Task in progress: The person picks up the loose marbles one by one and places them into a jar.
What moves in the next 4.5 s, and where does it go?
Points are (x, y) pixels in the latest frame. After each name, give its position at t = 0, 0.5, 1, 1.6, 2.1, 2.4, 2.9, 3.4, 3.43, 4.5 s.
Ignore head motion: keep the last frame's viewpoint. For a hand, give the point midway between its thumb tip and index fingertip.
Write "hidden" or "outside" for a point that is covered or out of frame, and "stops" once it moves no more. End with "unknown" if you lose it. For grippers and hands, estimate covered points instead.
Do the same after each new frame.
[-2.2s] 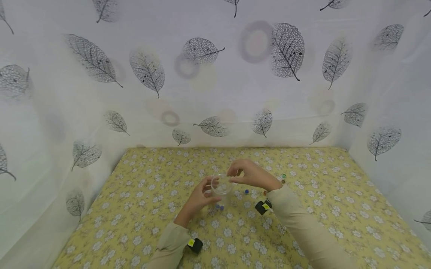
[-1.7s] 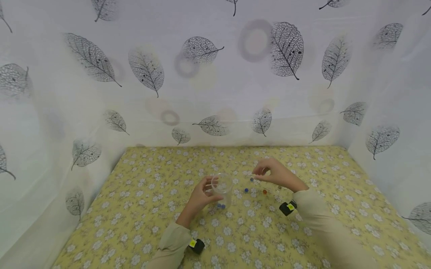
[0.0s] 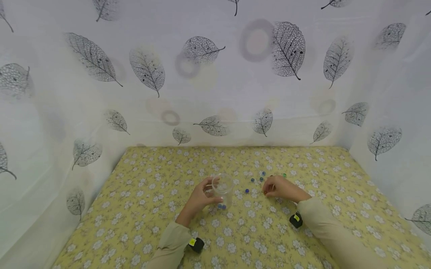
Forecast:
orange marble: (265, 193) (265, 193) (265, 188) (256, 174) (242, 170) (233, 173) (227, 180) hidden hidden hidden
right hand: (264, 195) (265, 196) (265, 191) (255, 176) (241, 172) (232, 175) (226, 178) (239, 176) (240, 176) (281, 184)

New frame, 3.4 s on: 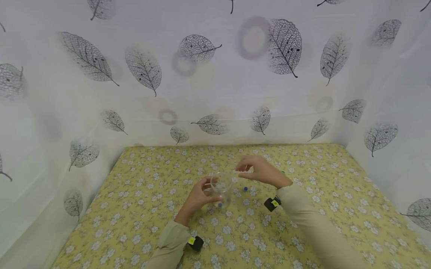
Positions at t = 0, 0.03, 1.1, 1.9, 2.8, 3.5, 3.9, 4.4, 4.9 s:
right hand: (237, 174) (239, 174) (279, 182) (278, 186) (277, 186) (276, 187) (277, 188) (278, 190) (274, 179)

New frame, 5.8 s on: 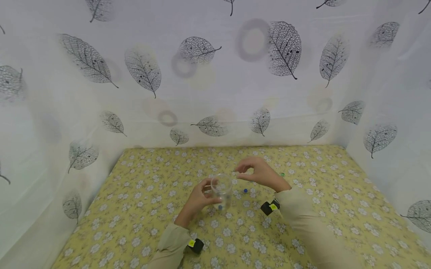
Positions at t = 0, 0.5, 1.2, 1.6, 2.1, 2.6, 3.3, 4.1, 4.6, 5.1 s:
pale clear marble: (235, 173) (227, 178) hidden hidden hidden hidden hidden hidden hidden hidden
amber brown marble: hidden (282, 180) (282, 180) (282, 180) (282, 180) (282, 180) (282, 180) (282, 180) (281, 176) (270, 172)
right hand: (235, 175) (227, 178) (243, 173) (270, 174) (282, 180) (284, 181) (282, 183) (281, 182) (280, 177) (269, 174)

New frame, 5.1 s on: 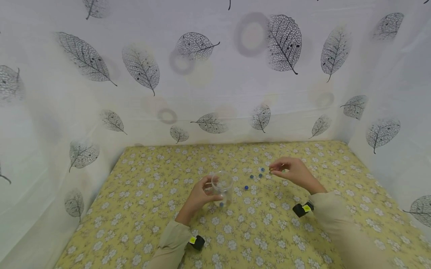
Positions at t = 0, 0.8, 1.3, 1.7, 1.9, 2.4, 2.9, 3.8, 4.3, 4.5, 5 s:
amber brown marble: (271, 170) (236, 173) (230, 176) (228, 176) (227, 177) hidden hidden hidden hidden hidden hidden
right hand: (270, 171) (236, 174) (229, 177) (227, 178) (227, 178) (231, 175) (254, 166) (284, 165) (284, 169) (284, 170) (282, 173)

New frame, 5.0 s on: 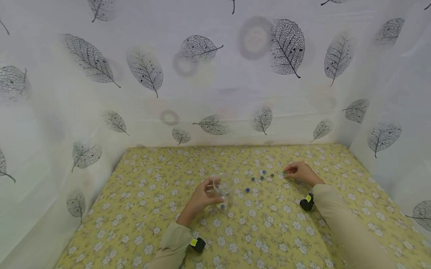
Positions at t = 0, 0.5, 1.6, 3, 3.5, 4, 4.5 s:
green glass marble: (285, 175) (284, 175) (276, 170) (232, 178) (229, 180) hidden hidden
right hand: (284, 175) (284, 175) (276, 171) (230, 179) (229, 180) (238, 173) (258, 167)

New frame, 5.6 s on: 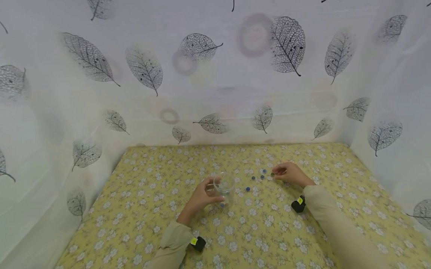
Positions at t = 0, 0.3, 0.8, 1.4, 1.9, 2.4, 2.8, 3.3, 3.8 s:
dark olive marble: (272, 174) (273, 174) (272, 174) (272, 175) (273, 171) (265, 167) (251, 168) (236, 174) (231, 178)
right hand: (273, 175) (272, 176) (271, 176) (272, 176) (272, 173) (265, 168) (251, 170) (235, 175) (230, 178)

